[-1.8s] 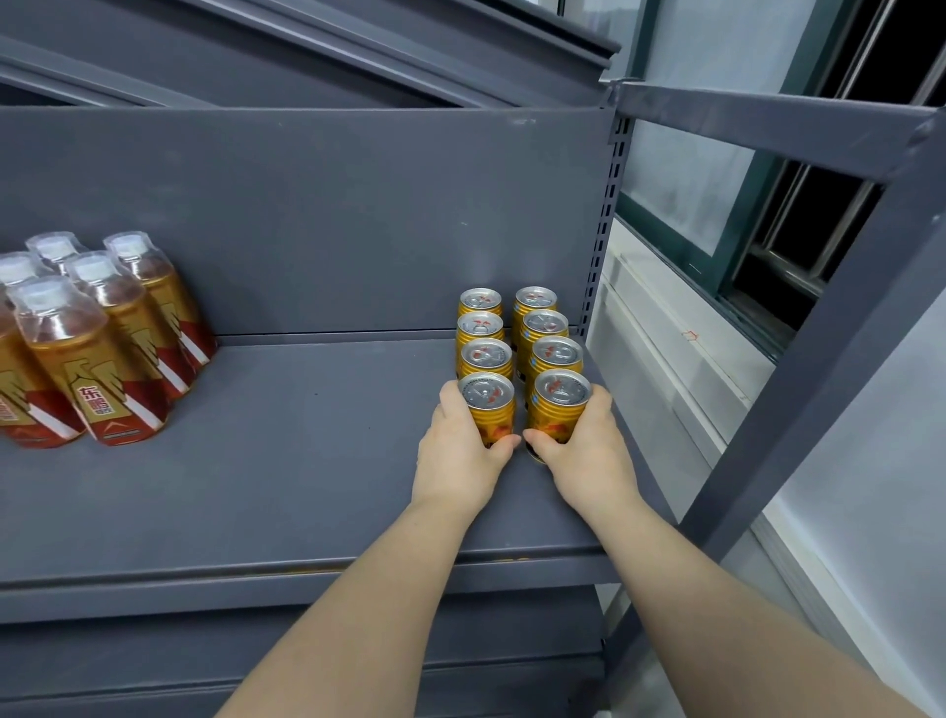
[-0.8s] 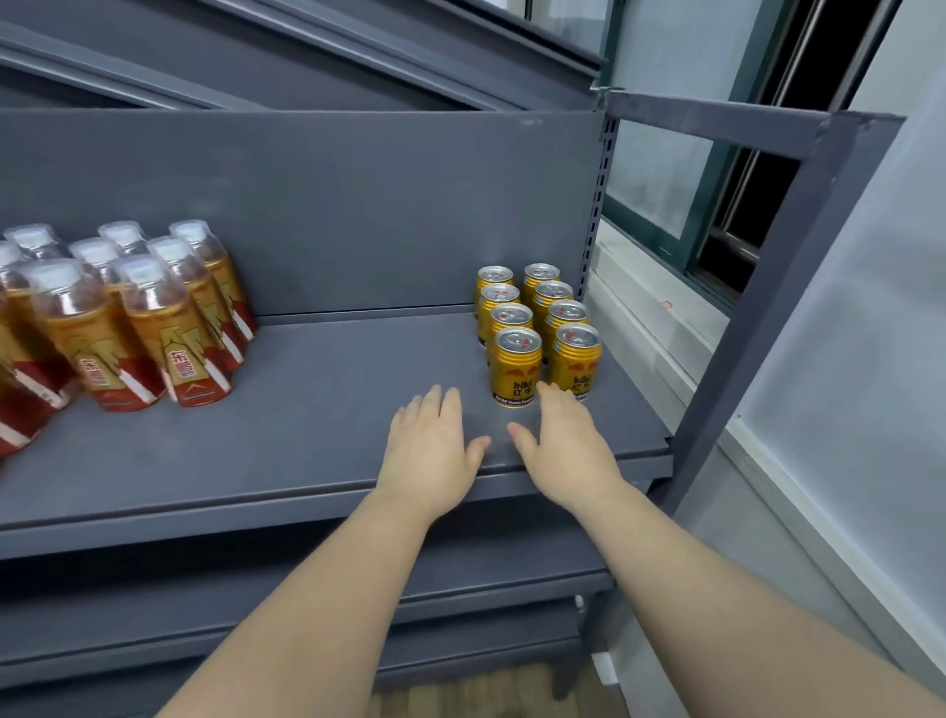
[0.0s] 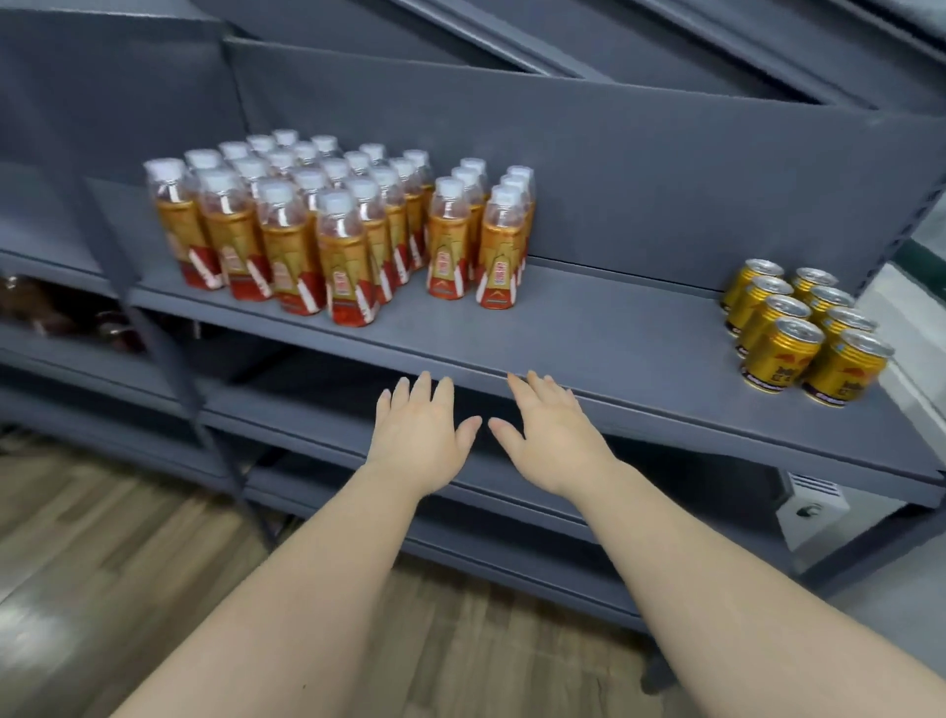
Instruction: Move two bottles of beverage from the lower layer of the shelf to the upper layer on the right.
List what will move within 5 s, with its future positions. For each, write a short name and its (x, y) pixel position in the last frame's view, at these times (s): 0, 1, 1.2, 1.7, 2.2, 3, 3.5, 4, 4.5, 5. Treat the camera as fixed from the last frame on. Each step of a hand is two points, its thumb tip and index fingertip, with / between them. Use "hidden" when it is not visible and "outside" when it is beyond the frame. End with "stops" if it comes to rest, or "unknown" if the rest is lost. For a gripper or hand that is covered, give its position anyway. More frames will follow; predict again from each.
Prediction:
left hand: (474, 415)/(441, 376) (89, 503)/(50, 496) outside outside outside outside outside (2, 323)/(11, 316) (64, 320)/(73, 312) (118, 294)/(114, 291)
right hand: (493, 412)/(512, 367) (126, 494)/(148, 446) (52, 494)/(81, 447) outside/(17, 420) outside/(9, 364) outside (1, 337)/(41, 324) (35, 330)/(79, 318) (86, 323)/(125, 316) (125, 301)/(170, 309)

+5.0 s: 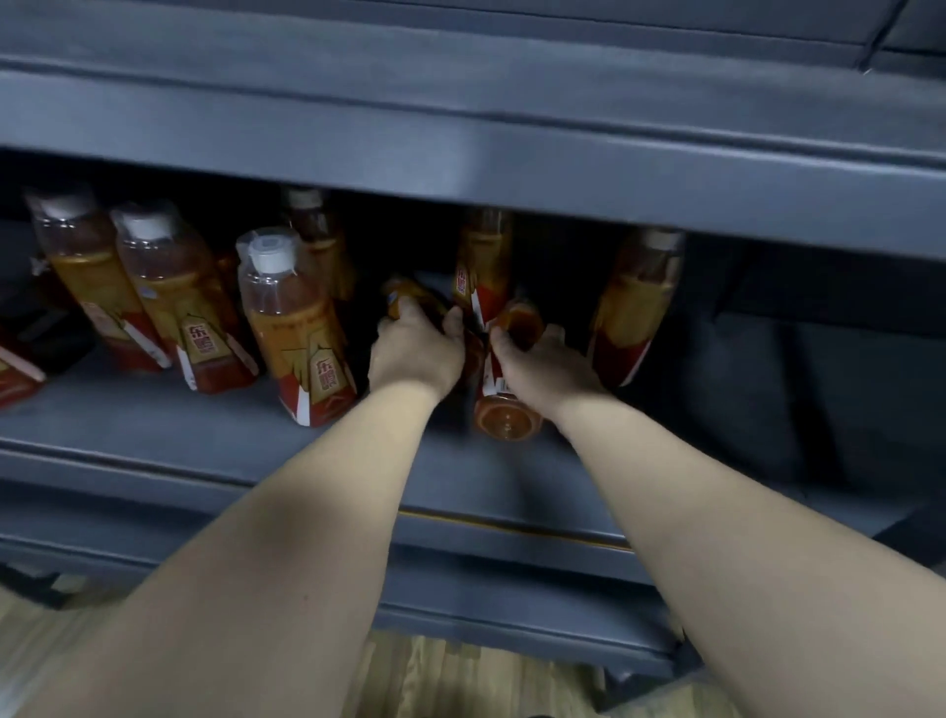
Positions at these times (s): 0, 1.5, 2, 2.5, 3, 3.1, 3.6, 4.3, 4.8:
gold and red drink bottle: (421, 314) (448, 311) (459, 320) (460, 331) (458, 329) (455, 333) (458, 334) (434, 400) (475, 512)
gold and red drink bottle: (508, 373) (532, 322) (556, 328) (546, 328) (549, 333) (548, 332) (547, 331) (539, 399) (648, 544)
left hand: (454, 307)/(406, 301) (478, 362)/(427, 286) (479, 376)/(421, 302) (494, 374)/(412, 304) (491, 379)/(423, 321) (487, 383)/(422, 328) (498, 371)/(425, 320) (488, 450)/(402, 399) (559, 625)/(432, 511)
right hand: (495, 321)/(544, 328) (527, 355)/(565, 298) (502, 367)/(577, 326) (496, 357)/(570, 321) (507, 367)/(560, 333) (508, 364)/(560, 331) (502, 353)/(559, 331) (493, 443)/(555, 400) (581, 614)/(692, 516)

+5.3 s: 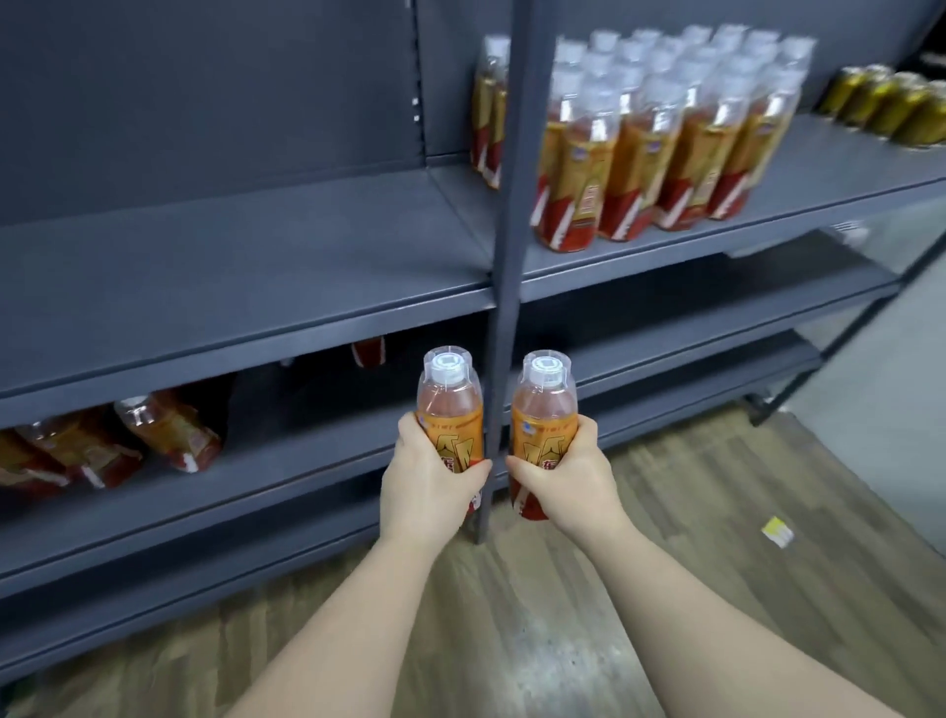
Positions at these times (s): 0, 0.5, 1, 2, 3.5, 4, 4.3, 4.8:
gold and red drink bottle: (451, 426) (750, 361) (929, 276) (905, 130) (764, 126) (752, 123) stops
gold and red drink bottle: (542, 428) (849, 393) outside outside (781, 138) (760, 135) stops
left hand: (491, 458)/(433, 419) (790, 406)/(718, 346) outside/(895, 262) (934, 155)/(872, 122) (784, 151)/(740, 125) (771, 148)/(732, 125) (767, 148)/(727, 124) (767, 149)/(724, 123)
right hand: (510, 456)/(555, 422) (825, 401)/(885, 388) outside outside (795, 147)/(808, 120) (776, 144)/(786, 118) stops

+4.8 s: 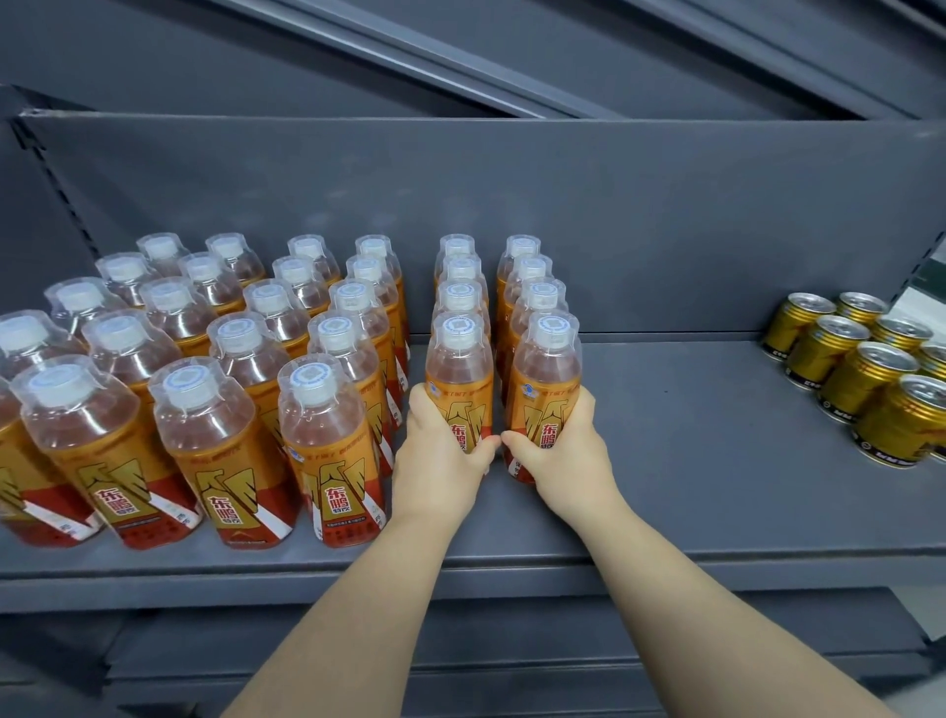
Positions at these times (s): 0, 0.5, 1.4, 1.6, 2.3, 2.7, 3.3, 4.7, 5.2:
left hand: (497, 432)/(426, 381) (496, 433)/(426, 383) (486, 558)/(457, 491) (418, 602)/(392, 525) outside outside outside outside outside
right hand: (507, 430)/(555, 386) (507, 433)/(555, 388) (496, 541)/(515, 475) (426, 569)/(451, 489) outside outside outside outside outside

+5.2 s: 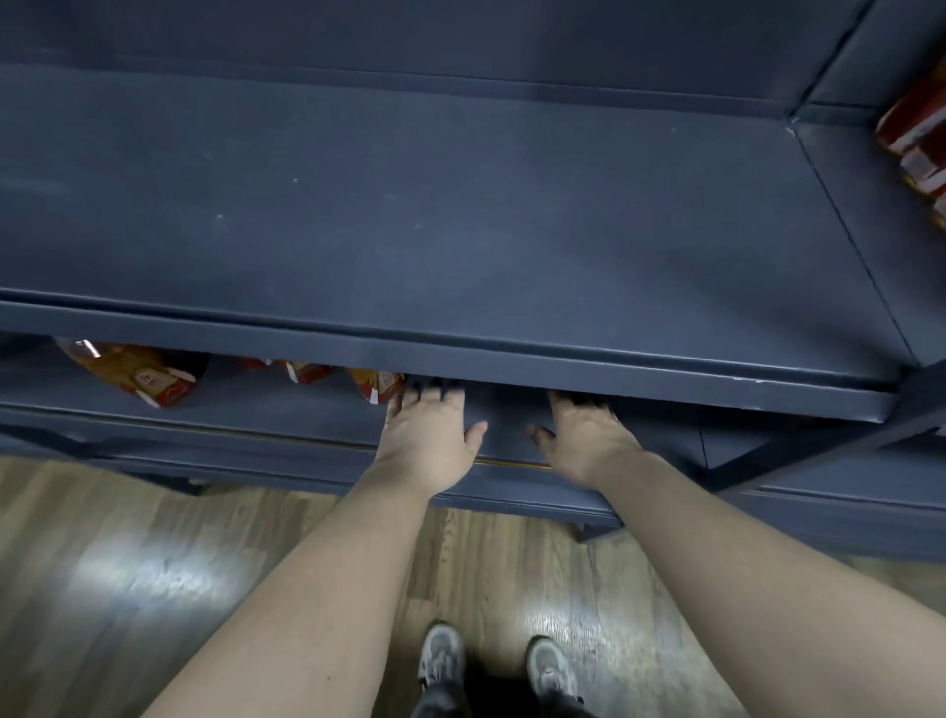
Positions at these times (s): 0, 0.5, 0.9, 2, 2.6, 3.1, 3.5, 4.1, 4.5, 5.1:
gold and red drink bottle: (493, 292) (493, 292) (493, 292) (493, 292) (486, 272) (489, 273) (489, 303) (493, 300) (484, 307) (486, 305)
gold and red drink bottle: (595, 336) (595, 336) (595, 336) (595, 336) (594, 313) (595, 306) (548, 317) (548, 315) (549, 313) (548, 304)
left hand: (481, 417)/(456, 387) (496, 398)/(479, 353) (497, 362)/(480, 320) (509, 327)/(492, 297) (509, 295)/(465, 267) (498, 296)/(472, 278) (506, 325)/(480, 304) (506, 329)/(479, 296) (511, 329)/(464, 304) (511, 323)/(469, 302)
right hand: (531, 426)/(551, 384) (514, 413)/(534, 370) (511, 374)/(527, 336) (506, 369)/(514, 332) (566, 328)/(619, 321) (564, 316)/(601, 315) (528, 337)/(558, 315) (526, 332)/(564, 299) (516, 324)/(559, 308) (519, 319)/(554, 310)

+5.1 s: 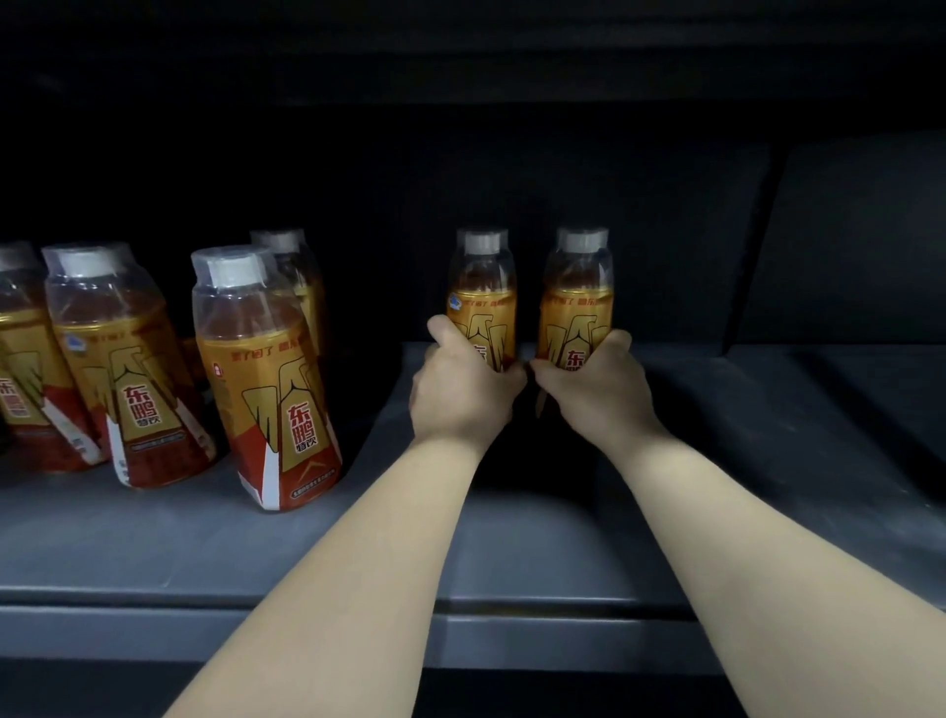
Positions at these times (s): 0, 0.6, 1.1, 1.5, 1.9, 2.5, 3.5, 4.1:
gold and red drink bottle: (482, 318) (480, 319) (480, 320) (464, 328) (465, 328) (484, 369) hidden hidden
gold and red drink bottle: (575, 321) (573, 324) (572, 324) (591, 336) (590, 335) (627, 366) hidden hidden
left hand: (523, 357)/(454, 333) (519, 356)/(453, 333) (523, 356)/(454, 337) (504, 362)/(430, 340) (506, 353)/(428, 337) (558, 405)/(447, 403) unknown
right hand: (534, 354)/(585, 342) (534, 358)/(581, 335) (530, 348)/(582, 326) (548, 366)/(601, 341) (544, 367)/(599, 339) (552, 429)/(623, 419) unknown

